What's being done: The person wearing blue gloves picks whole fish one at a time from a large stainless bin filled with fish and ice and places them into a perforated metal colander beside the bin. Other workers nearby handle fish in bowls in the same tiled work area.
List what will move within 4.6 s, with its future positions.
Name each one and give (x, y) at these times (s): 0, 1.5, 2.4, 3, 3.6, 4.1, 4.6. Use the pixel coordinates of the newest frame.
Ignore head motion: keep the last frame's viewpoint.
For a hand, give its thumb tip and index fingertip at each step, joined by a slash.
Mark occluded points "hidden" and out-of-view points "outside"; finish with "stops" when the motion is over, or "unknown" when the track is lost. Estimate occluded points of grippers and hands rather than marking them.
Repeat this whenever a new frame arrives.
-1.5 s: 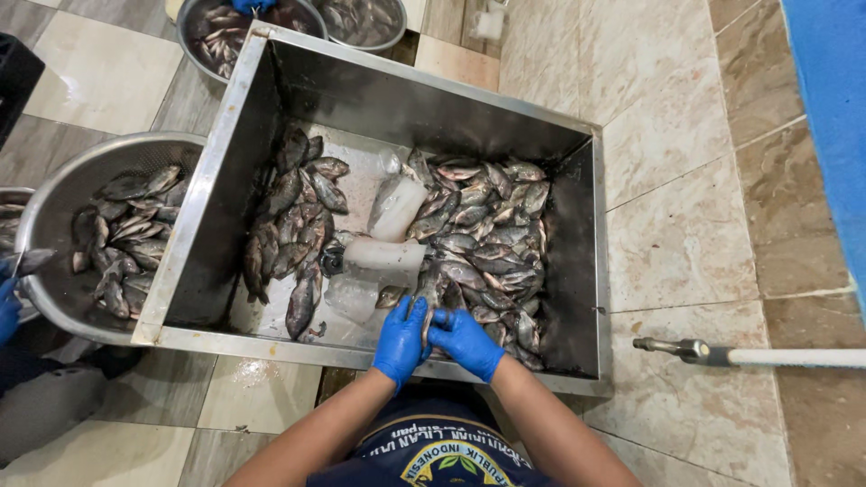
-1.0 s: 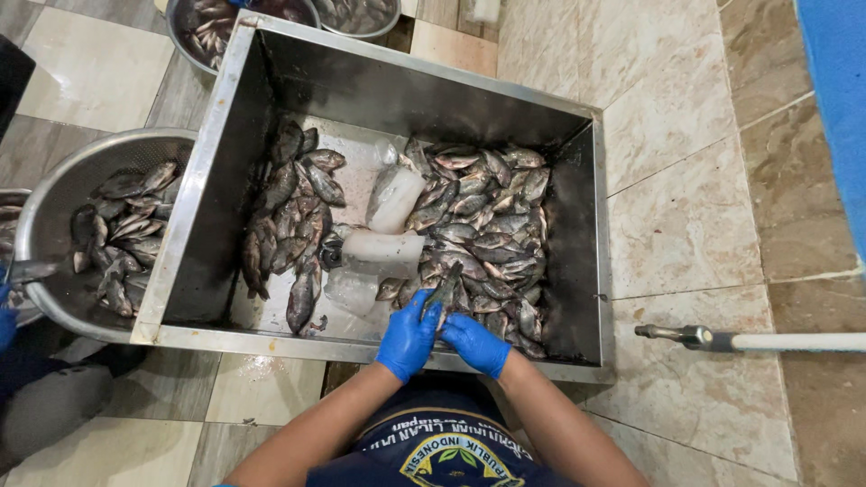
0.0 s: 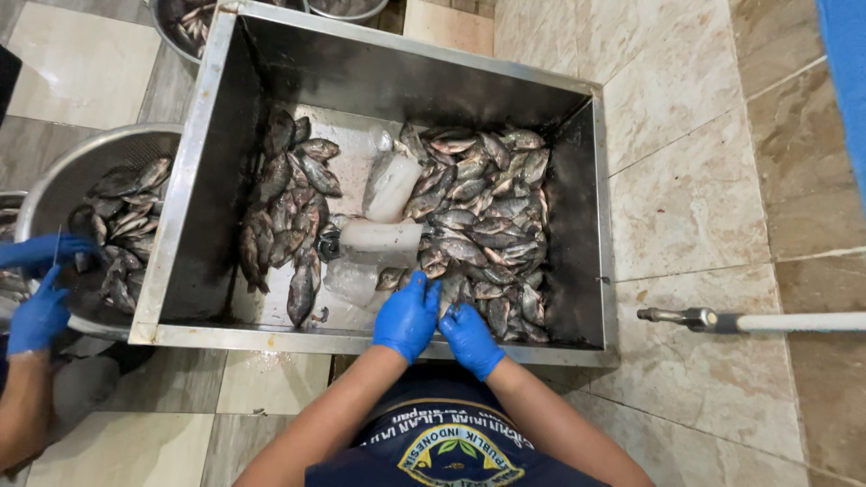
dark grey whole fish: (451, 294) (443, 310) (430, 324) (228, 244) hidden hidden hidden
left hand: (439, 289)/(430, 285) (425, 329)/(428, 307) (424, 328)/(422, 330) (260, 303)/(256, 301) (347, 353)/(350, 343) (340, 368)/(344, 354) (322, 375)/(331, 366)
right hand: (437, 316)/(437, 322) (464, 323)/(463, 333) (428, 324)/(430, 324) (455, 340)/(471, 318) (473, 335)/(479, 345) (474, 339)/(486, 309) (468, 338)/(471, 326)

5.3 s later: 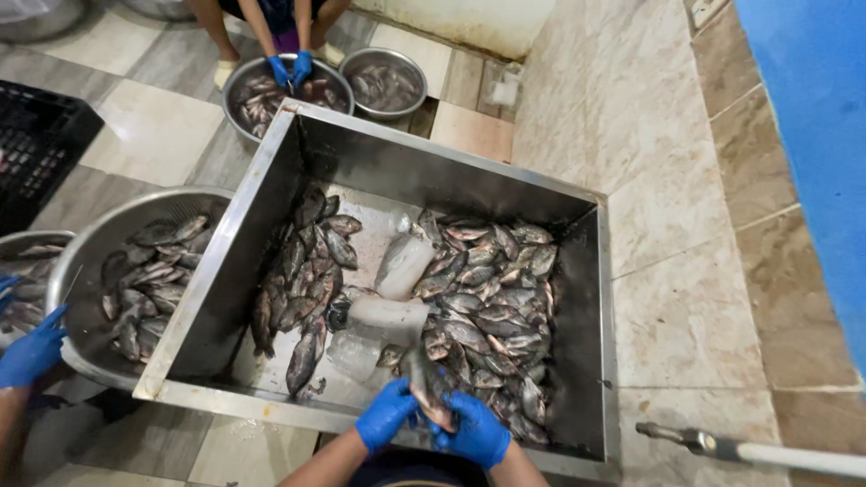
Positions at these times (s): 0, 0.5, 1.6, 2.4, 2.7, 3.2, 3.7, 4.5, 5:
grey whole fish with pinkish belly: (428, 387) (428, 378) (448, 354) (414, 342) (415, 343) (419, 359) (434, 364) (455, 368) (448, 384)
left hand: (428, 397)/(437, 389) (437, 371)/(449, 370) (446, 386)/(449, 371) (417, 372)/(412, 366) (420, 372)/(414, 363) (417, 365)/(417, 364) (440, 390)/(424, 365) (456, 394)/(438, 374) (441, 393)/(438, 367)
right hand: (444, 396)/(430, 406) (438, 385)/(445, 376) (450, 372)/(453, 372) (423, 386)/(432, 369) (427, 385)/(432, 357) (413, 401)/(402, 389) (430, 412)/(421, 403) (446, 406)/(438, 400) (443, 420)/(424, 412)

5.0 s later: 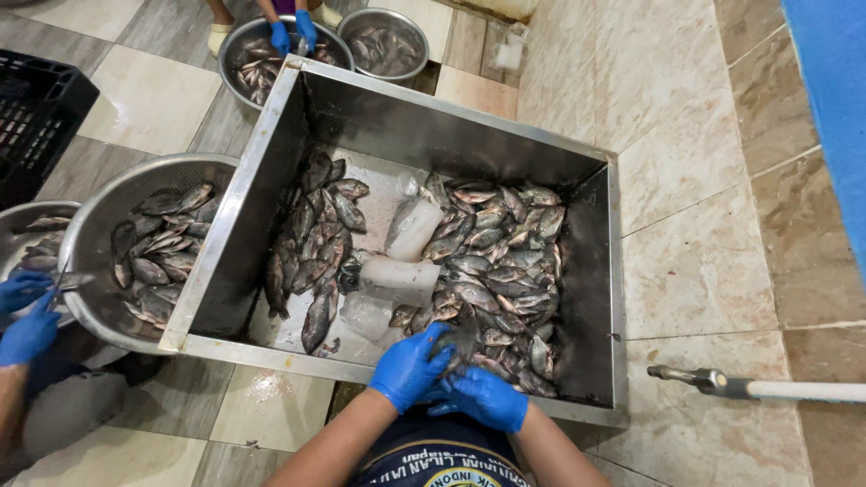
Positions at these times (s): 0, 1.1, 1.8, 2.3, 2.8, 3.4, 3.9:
grey whole fish with pinkish belly: (457, 344) (445, 325) (462, 336) (464, 343) (451, 348) stops
left hand: (451, 352)/(448, 328) (447, 369)/(424, 302) (452, 383)/(436, 319) (444, 373)/(450, 323) (427, 369)/(442, 325) (428, 368)/(446, 346) (444, 372)/(453, 336)
right hand: (453, 378)/(435, 371) (444, 356)/(429, 350) (450, 371)/(444, 383) (451, 368)/(434, 363) (450, 377)/(436, 376) (460, 368)/(447, 366) (487, 363)/(487, 379)

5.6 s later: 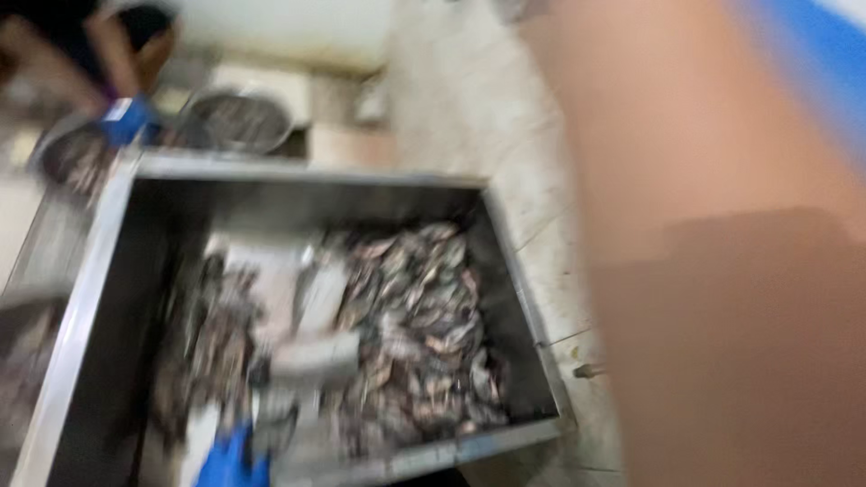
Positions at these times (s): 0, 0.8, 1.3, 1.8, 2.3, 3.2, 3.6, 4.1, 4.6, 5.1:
grey whole fish with pinkish belly: hidden hidden (249, 423) (193, 360) stops
silvery grey whole fish: hidden hidden hidden hidden hidden (357, 414) (353, 428) (344, 425) (332, 452) (329, 445)
left hand: (258, 445)/(240, 412) (274, 413)/(256, 376) (250, 442)/(222, 438) outside/(198, 477) outside (352, 437)/(359, 434) (359, 411)/(367, 435) (359, 442)/(370, 439) (362, 461)/(375, 461) (358, 455)/(375, 444)
right hand: (288, 80)/(301, 76) outside (475, 305)/(472, 298) (447, 404)/(452, 408) (403, 396)/(392, 375) (366, 436)/(361, 412) (366, 454)/(359, 419) (376, 449)/(365, 408) outside/(350, 444) (355, 483)/(353, 438)

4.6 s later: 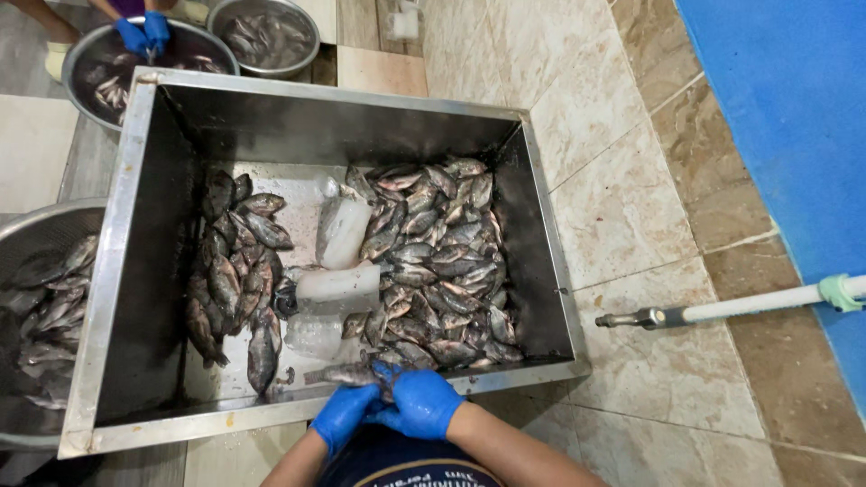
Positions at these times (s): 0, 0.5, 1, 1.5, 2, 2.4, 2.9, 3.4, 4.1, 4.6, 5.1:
silvery grey whole fish: (355, 375) (352, 368) (364, 361) (377, 340) (386, 336) (385, 336) (401, 355) (399, 348) (396, 354) (384, 333) (393, 344)
left hand: (383, 384)/(395, 385) (379, 378)/(395, 370) (384, 378)/(393, 357) (392, 372)/(392, 359) (393, 368)/(393, 347) (399, 366)/(398, 357) (400, 388)/(413, 375) (398, 379)/(406, 362) (402, 370)/(390, 352) (390, 359)/(387, 341) (393, 371)/(386, 351)
right hand: (371, 418)/(371, 370) (375, 404)/(374, 365) (390, 384)/(398, 383) (390, 361)/(395, 361) (396, 350)/(404, 352) (396, 350)/(405, 350) (405, 374)/(400, 376) (406, 368)/(410, 365) (397, 372)/(405, 378) (395, 356)/(403, 350) (397, 362)/(403, 356)

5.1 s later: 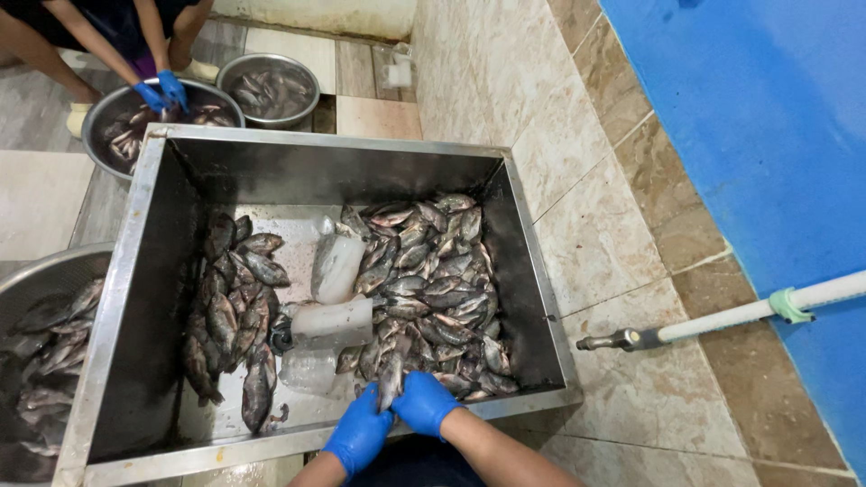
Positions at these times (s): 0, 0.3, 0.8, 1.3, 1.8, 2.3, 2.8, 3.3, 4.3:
silvery grey whole fish: (390, 379) (377, 361) (371, 354) (373, 360) (385, 363) (399, 371) (412, 382) (413, 387) (402, 377)
left hand: (390, 406)/(383, 386) (380, 381)/(383, 385) (365, 364)/(373, 366) (371, 372)/(376, 374) (383, 378)/(370, 375) (387, 386)/(373, 377) (393, 394)/(387, 382) (398, 396)/(394, 376) (385, 414)/(383, 362)
right hand: (394, 397)/(400, 390) (389, 386)/(397, 377) (371, 393)/(362, 386) (380, 405)/(369, 401) (384, 407)/(375, 406) (387, 408)/(374, 414) (391, 412)/(394, 431) (389, 416)/(387, 426) (399, 418)/(413, 423)

